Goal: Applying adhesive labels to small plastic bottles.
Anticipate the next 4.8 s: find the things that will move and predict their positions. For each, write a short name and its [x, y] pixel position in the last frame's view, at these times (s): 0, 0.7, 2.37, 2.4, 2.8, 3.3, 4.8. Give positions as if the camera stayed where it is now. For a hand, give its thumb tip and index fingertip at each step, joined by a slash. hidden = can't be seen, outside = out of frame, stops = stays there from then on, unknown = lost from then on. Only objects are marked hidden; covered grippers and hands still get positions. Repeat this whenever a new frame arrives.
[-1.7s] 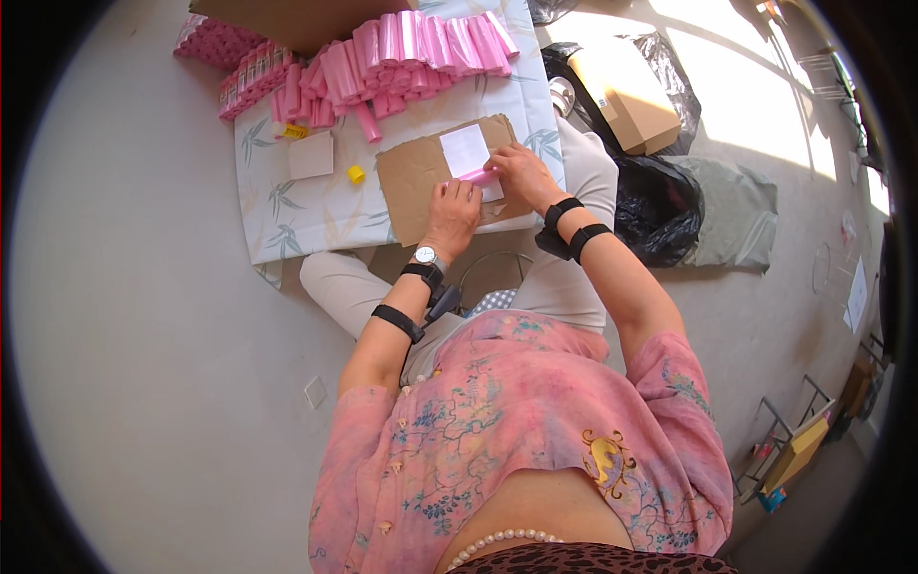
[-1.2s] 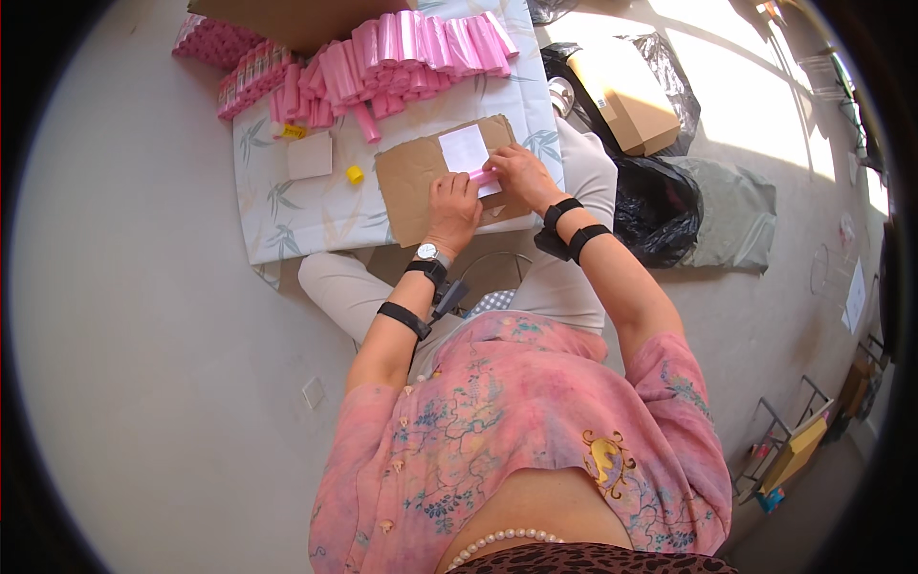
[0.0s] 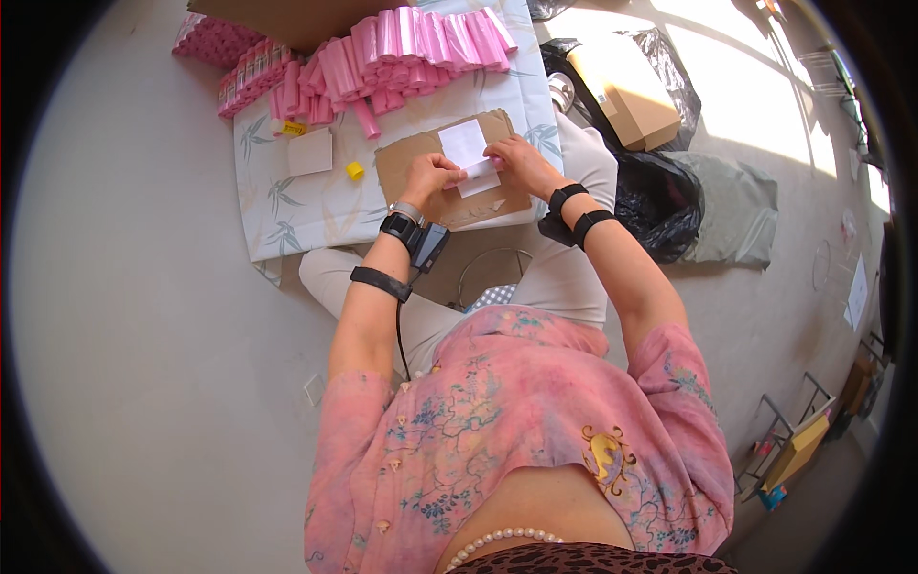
pink plastic bottle: [475, 171] [471, 171] [465, 173] [468, 173] [467, 173] [472, 173] [327, 149]
printed label with white back: [470, 162] [468, 163] [464, 160] [468, 160] [463, 158] [466, 156] [340, 135]
left hand: [462, 175]/[454, 172] [460, 175]/[452, 172] [460, 174]/[448, 172] [461, 175]/[449, 172] [467, 183]/[469, 163] [469, 180]/[470, 163] [329, 150]/[331, 139]
right hand: [499, 165]/[485, 156] [500, 168]/[481, 159] [485, 182]/[469, 164] [487, 182]/[471, 164] [486, 182]/[470, 163] [488, 185]/[478, 167] [469, 171]/[453, 157]

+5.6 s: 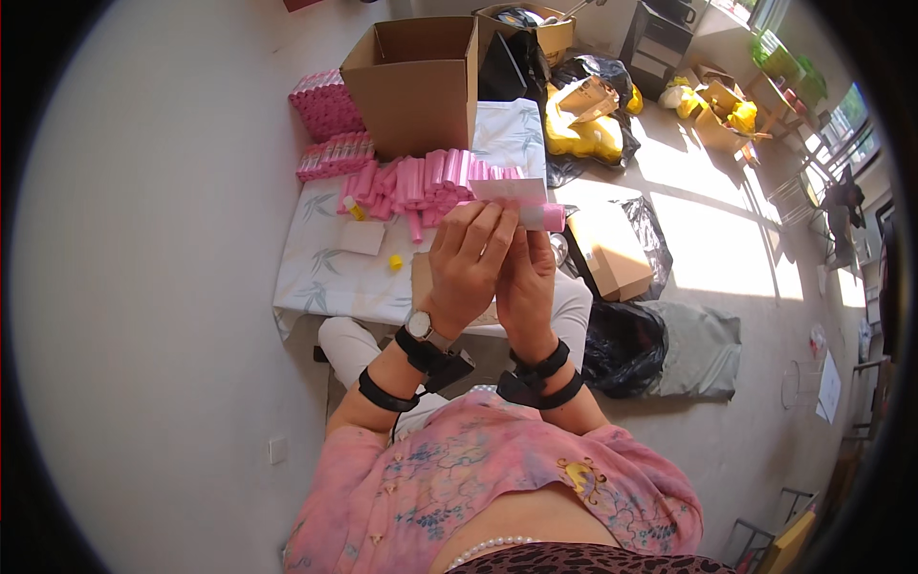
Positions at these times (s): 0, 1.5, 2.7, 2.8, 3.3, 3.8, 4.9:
pink plastic bottle: [512, 217] [569, 205] [579, 217] [578, 217] [574, 219] [569, 222] [567, 219]
printed label with white back: [512, 198] [565, 188] [587, 206] [586, 207] [582, 209] [578, 213] [573, 211]
left hand: [505, 236]/[513, 207] [559, 230]/[575, 198] [565, 226]/[578, 209] [565, 225]/[578, 209] [562, 223]/[574, 210] [559, 227]/[569, 212] [558, 221]/[563, 202]
right hand: [518, 233]/[515, 203] [578, 222]/[578, 196] [583, 233]/[585, 205] [583, 232]/[585, 205] [577, 232]/[583, 205] [575, 232]/[578, 208] [571, 227]/[575, 202]

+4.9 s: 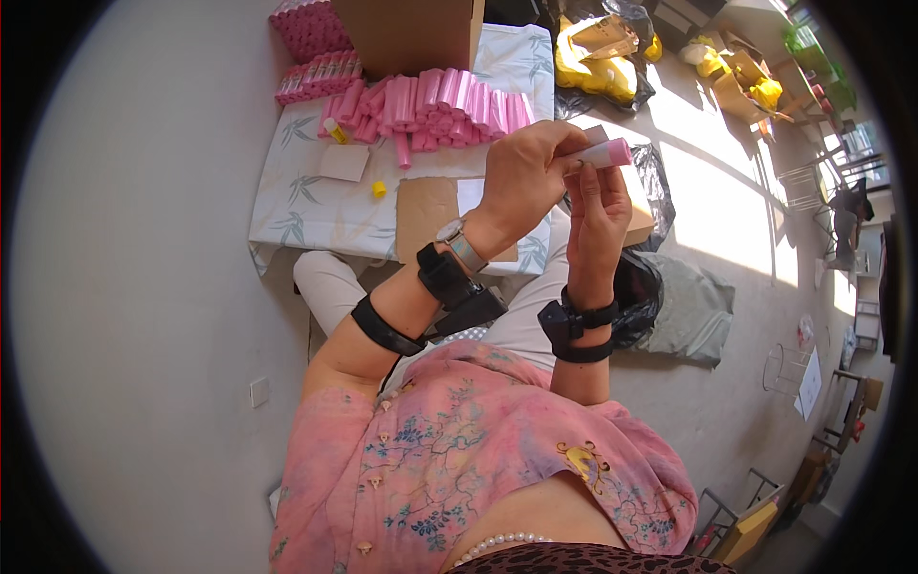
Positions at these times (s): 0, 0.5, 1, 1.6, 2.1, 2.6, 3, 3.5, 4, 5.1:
pink plastic bottle: [582, 159] [580, 157] [577, 154] [573, 156] [572, 154] [577, 155] [594, 153] [590, 162] [572, 164] [545, 166]
printed label with white back: [591, 151] [590, 148] [585, 145] [581, 147] [578, 146] [584, 153] [602, 154] [593, 160] [567, 162] [526, 165]
left hand: [573, 161]/[582, 139] [575, 159]/[572, 144] [572, 158]/[567, 146] [572, 161]/[563, 145] [566, 147]/[551, 125] [570, 157]/[572, 145] [569, 163]/[586, 146] [560, 190]/[585, 163] [530, 194]/[557, 168] [489, 193]/[508, 189]
right hand: [587, 169]/[593, 141] [589, 164]/[590, 140] [586, 159]/[585, 141] [582, 158]/[580, 144] [580, 155]/[576, 143] [587, 158]/[583, 143] [597, 164]/[593, 145] [596, 171]/[584, 152] [578, 161]/[560, 154] [565, 155]/[522, 156]

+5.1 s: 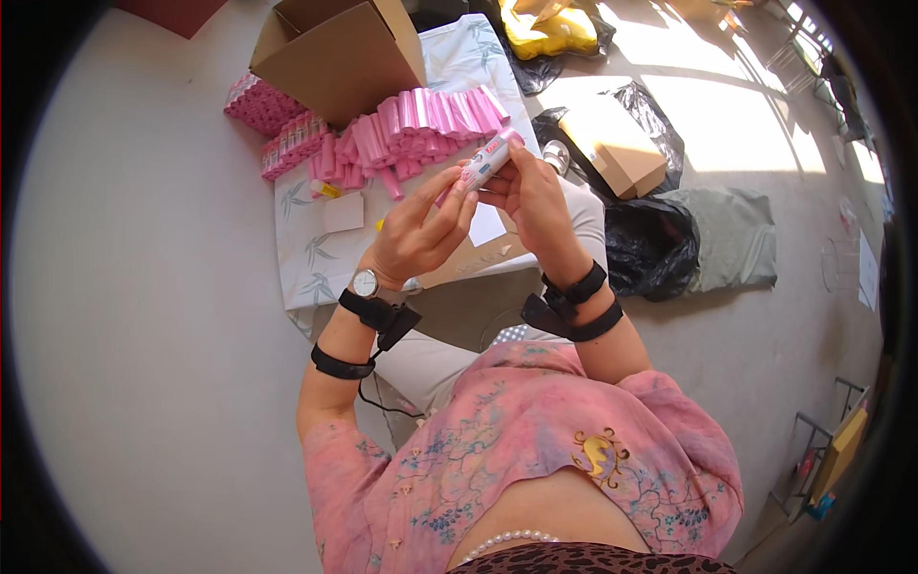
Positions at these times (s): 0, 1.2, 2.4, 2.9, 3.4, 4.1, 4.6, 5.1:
pink plastic bottle: [482, 165] [395, 225] [285, 216] stops
printed label with white back: [483, 164] [408, 224] hidden [286, 219] stops
pink plastic bottle: hidden [311, 178] [311, 178] [310, 176] [290, 206] [419, 255] [478, 219] [480, 224]
left hand: [459, 204]/[472, 195] [399, 240]/[397, 223] [293, 196]/[282, 196] [323, 191]/[319, 195] [304, 222]/[311, 213] [434, 272]/[418, 245] [464, 227]/[466, 222] [469, 233]/[464, 236]
right hand: [518, 138]/[479, 156] [407, 235]/[420, 219] [443, 225]/[436, 210] [446, 221]/[439, 207] [427, 233]/[418, 218] [441, 254]/[442, 226] [501, 211]/[501, 208] [501, 216]/[504, 219]

